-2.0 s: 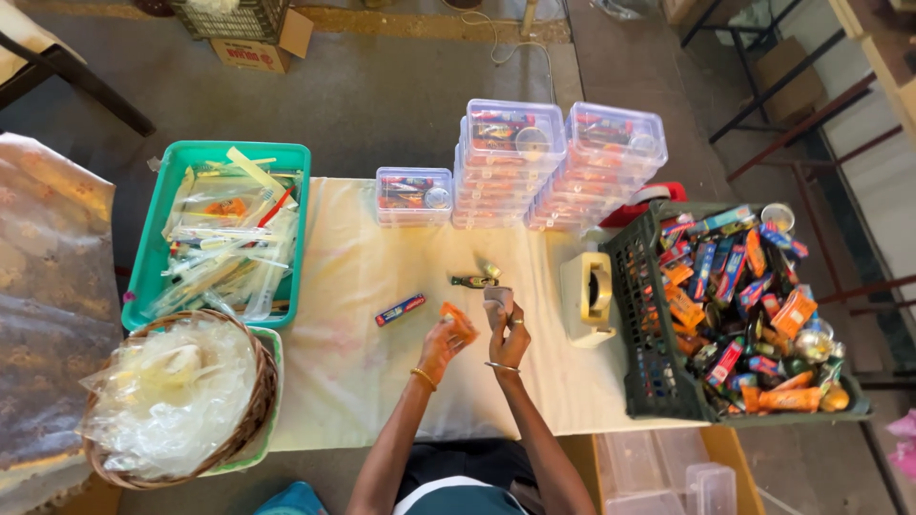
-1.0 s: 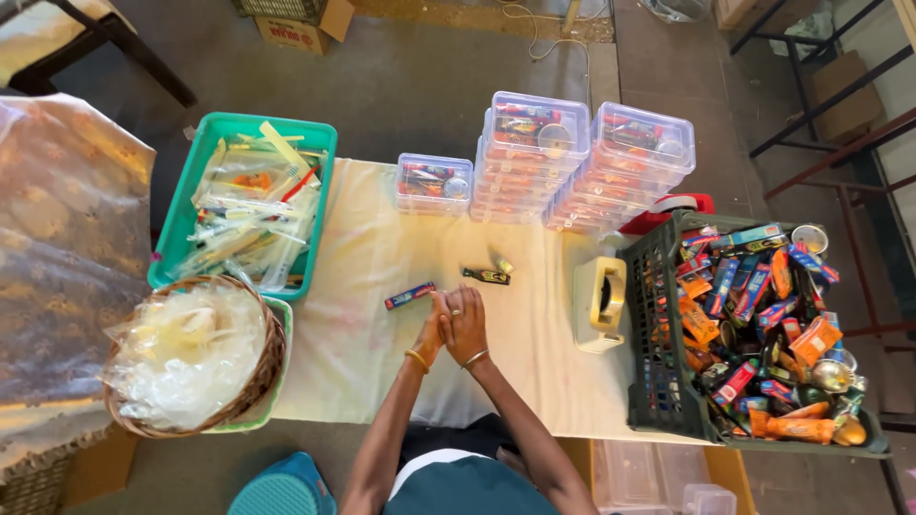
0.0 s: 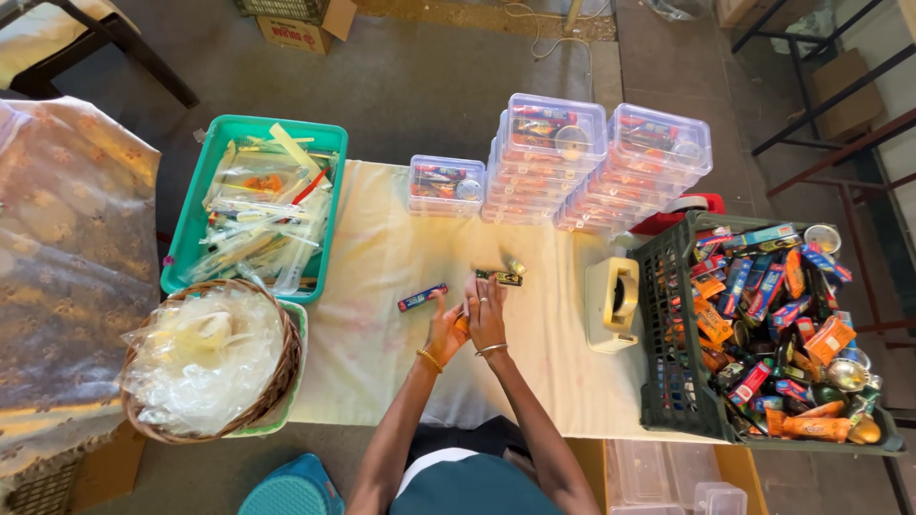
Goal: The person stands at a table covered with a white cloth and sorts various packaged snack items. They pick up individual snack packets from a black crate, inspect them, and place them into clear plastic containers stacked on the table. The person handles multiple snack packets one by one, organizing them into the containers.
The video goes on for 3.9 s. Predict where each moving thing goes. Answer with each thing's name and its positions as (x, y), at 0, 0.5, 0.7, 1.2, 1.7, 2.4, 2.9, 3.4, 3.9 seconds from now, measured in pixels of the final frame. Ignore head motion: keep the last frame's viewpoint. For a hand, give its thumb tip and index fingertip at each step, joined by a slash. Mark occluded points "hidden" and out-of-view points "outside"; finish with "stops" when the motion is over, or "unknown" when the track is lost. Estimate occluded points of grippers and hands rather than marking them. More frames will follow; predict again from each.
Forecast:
orange packet: (461, 325) (454, 320) (459, 322) (473, 326) (472, 320) (470, 311) (454, 301) (466, 309) (478, 318)
small grayish wiping cloth: (477, 289) (466, 299) (452, 301) (486, 296) (461, 298) (495, 292) (477, 297) (471, 296) (480, 291)
left hand: (432, 292)/(470, 300) (431, 291)/(474, 294) (426, 290)/(465, 285) (477, 297)/(489, 305) (458, 291)/(471, 288) (474, 303)/(477, 298) (436, 285)/(461, 280) (446, 288)/(489, 290) (448, 286)/(494, 289)
right hand: (472, 298)/(477, 277) (466, 309)/(471, 287) (451, 319)/(453, 294) (487, 295)/(485, 293) (458, 310)/(462, 291) (490, 290)/(496, 287) (478, 299)/(477, 287) (472, 303)/(472, 289) (487, 296)/(486, 278)

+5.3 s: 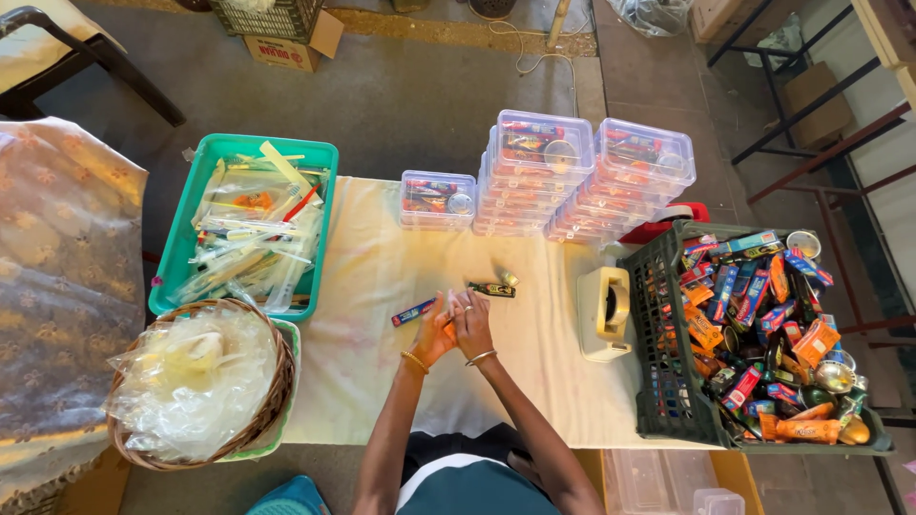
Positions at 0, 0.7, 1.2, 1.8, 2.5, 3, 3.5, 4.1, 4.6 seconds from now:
orange packet: (448, 328) (450, 333) (453, 318) (459, 323) (457, 336) (451, 307) (445, 311) (452, 327) (457, 341)
small grayish wiping cloth: (457, 300) (465, 301) (459, 294) (471, 292) (470, 303) (477, 298) (468, 296) (441, 309) (466, 308)
left hand: (438, 293)/(465, 303) (455, 305)/(467, 310) (442, 297)/(455, 304) (442, 288)/(475, 288) (468, 316)/(476, 306) (455, 308)/(448, 302) (431, 295)/(446, 292) (418, 292)/(456, 289) (471, 315)/(475, 320)
right hand: (458, 308)/(455, 292) (458, 305)/(461, 293) (458, 305)/(463, 285) (475, 302)/(477, 283) (468, 299)/(469, 302) (476, 297)/(477, 295) (463, 308)/(469, 284) (446, 317)/(443, 297) (469, 306)/(471, 307)

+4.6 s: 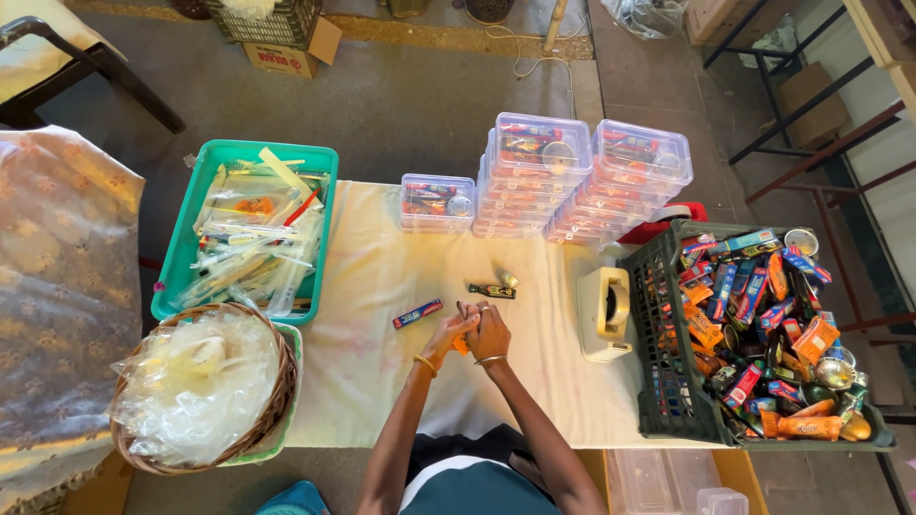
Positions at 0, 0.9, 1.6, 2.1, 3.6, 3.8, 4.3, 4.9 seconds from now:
orange packet: (459, 342) hidden (453, 331) hidden (463, 344) (470, 328) (445, 311) (457, 324)
small grayish wiping cloth: (468, 309) (462, 311) (459, 303) (447, 309) (474, 309) (489, 304) (472, 312) (463, 305)
left hand: (472, 316)/(477, 321) (467, 312)/(474, 306) (426, 299)/(460, 302) (425, 299)/(458, 298) (472, 317)/(480, 315) (479, 331)/(480, 317) (441, 308)/(431, 308) (449, 303)/(467, 306)
right hand: (471, 308)/(473, 308) (470, 310)/(462, 300) (467, 305)/(465, 290) (445, 316)/(451, 295) (473, 313)/(475, 303) (490, 299)/(484, 304) (468, 317)/(466, 302) (456, 322)/(467, 295)

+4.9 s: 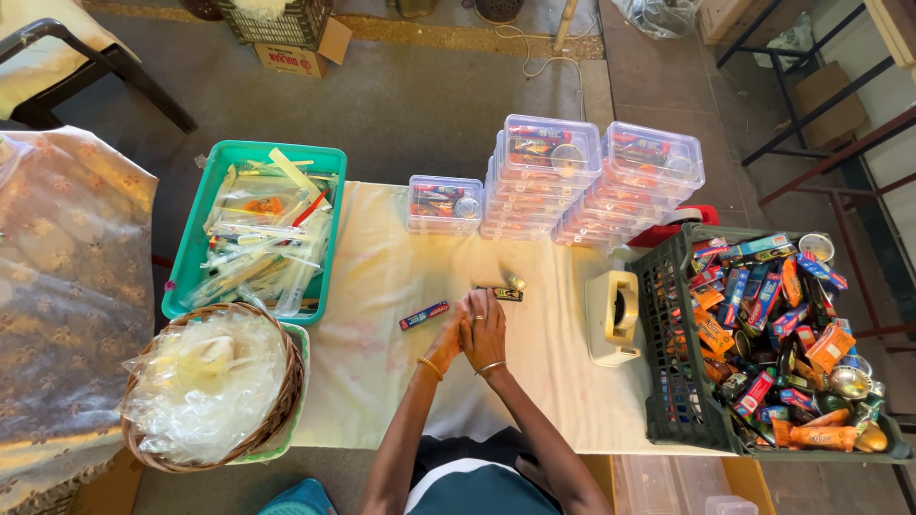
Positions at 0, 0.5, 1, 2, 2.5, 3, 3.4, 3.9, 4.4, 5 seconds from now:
orange packet: (465, 320) (475, 331) (457, 329) (468, 331) (413, 309) (386, 302) stops
black and green packet: (499, 293) (499, 293) (499, 293) (499, 293) (499, 293) (499, 330) (476, 325) (488, 326) (489, 321) (483, 326)
blue and red small box: (424, 315) (424, 315) (424, 315) (424, 315) (440, 316) (410, 316) stops
small grayish wiping cloth: (471, 302) (492, 298) (455, 310) (487, 325) (505, 290) (467, 324) (494, 301) (508, 287) (517, 301) (504, 294)
left hand: (456, 300)/(475, 303) (480, 330)/(479, 310) (444, 303)/(447, 294) (472, 325)/(472, 327) (425, 345)/(449, 319) (410, 343)/(419, 312) (480, 335)/(470, 318) (476, 325)/(487, 340) (483, 335)/(475, 317) (483, 332)/(478, 324)
right hand: (464, 318)/(474, 292) (507, 300)/(491, 296) (460, 321)/(452, 320) (497, 318)/(484, 326) (508, 299)/(514, 285) (480, 331)/(480, 316) (493, 297)/(497, 293) (523, 279)/(500, 287) (537, 286)/(519, 297) (509, 283)/(497, 295)

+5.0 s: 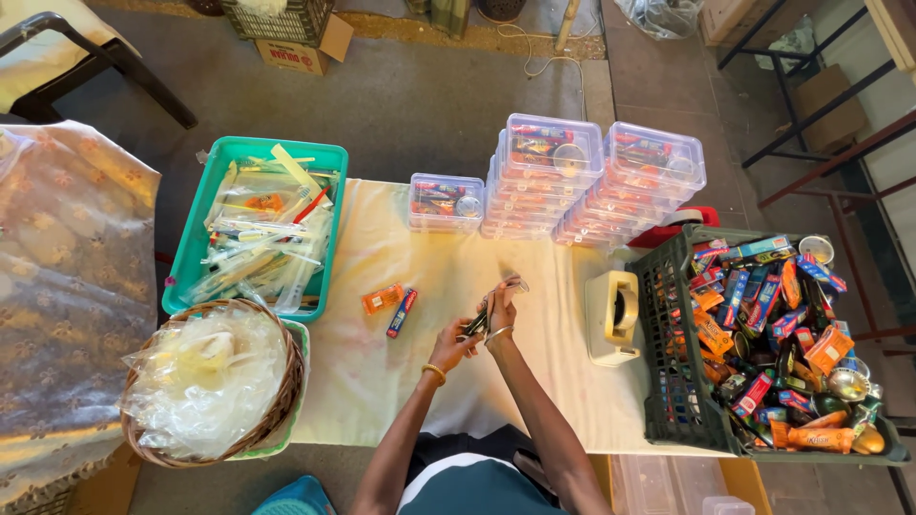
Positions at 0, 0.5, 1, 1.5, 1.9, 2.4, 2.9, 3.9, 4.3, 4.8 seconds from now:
black and green packet: (477, 323) (452, 298) (480, 307) (453, 295) (476, 322) (458, 300) (448, 308) (463, 307) stops
small grayish wiping cloth: (499, 293) (459, 305) (494, 292) (462, 300) (490, 299) (466, 300) (455, 307) (470, 314) (484, 314) (472, 312)
left hand: (477, 330)/(473, 322) (450, 313)/(446, 317) (461, 314)/(470, 336) (455, 324)/(449, 329) (465, 323)/(470, 348) (438, 307)/(442, 313) (453, 313)/(445, 309) (460, 305)/(453, 308) (461, 298)/(461, 294) (460, 303)/(455, 307)
right hand: (504, 282)/(492, 294) (451, 306)/(446, 319) (511, 282)/(485, 283) (456, 296)/(440, 307) (502, 287)/(483, 290) (455, 306)/(456, 315) (453, 311)/(448, 302) (454, 335)/(474, 317) (465, 322)/(475, 327) (456, 328)/(474, 312)

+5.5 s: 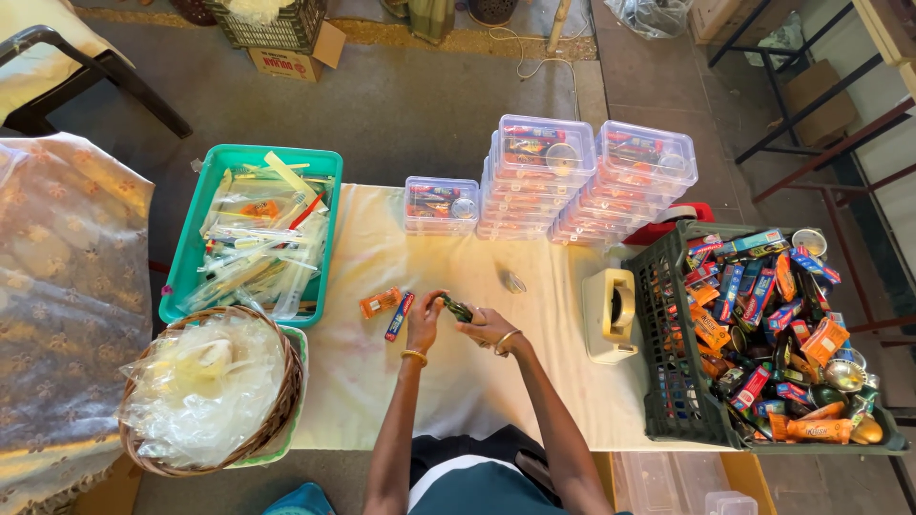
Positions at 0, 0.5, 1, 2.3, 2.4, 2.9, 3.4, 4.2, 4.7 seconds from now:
black and green packet: (458, 309) (472, 309) (485, 312) (478, 308) (473, 305) (453, 304) (455, 307) (458, 312) (458, 291)
small grayish wiping cloth: (477, 316) (495, 293) (502, 290) (504, 292) (495, 292) (475, 298) (448, 297) (471, 306) (478, 295)
left hand: (442, 297)/(443, 292) (453, 308)/(453, 313) (485, 327)/(475, 319) (463, 304)/(456, 309) (457, 298)/(451, 303) (457, 301)/(449, 293) (454, 313)/(458, 312) (451, 301)/(447, 294) (456, 301)/(455, 294)
right hand: (456, 326)/(465, 326) (488, 284)/(489, 296) (503, 281)/(490, 293) (502, 281)/(492, 299) (492, 282)/(486, 306) (468, 296)/(461, 303) (454, 313)/(449, 291) (468, 301)/(473, 308) (475, 293)/(475, 296)

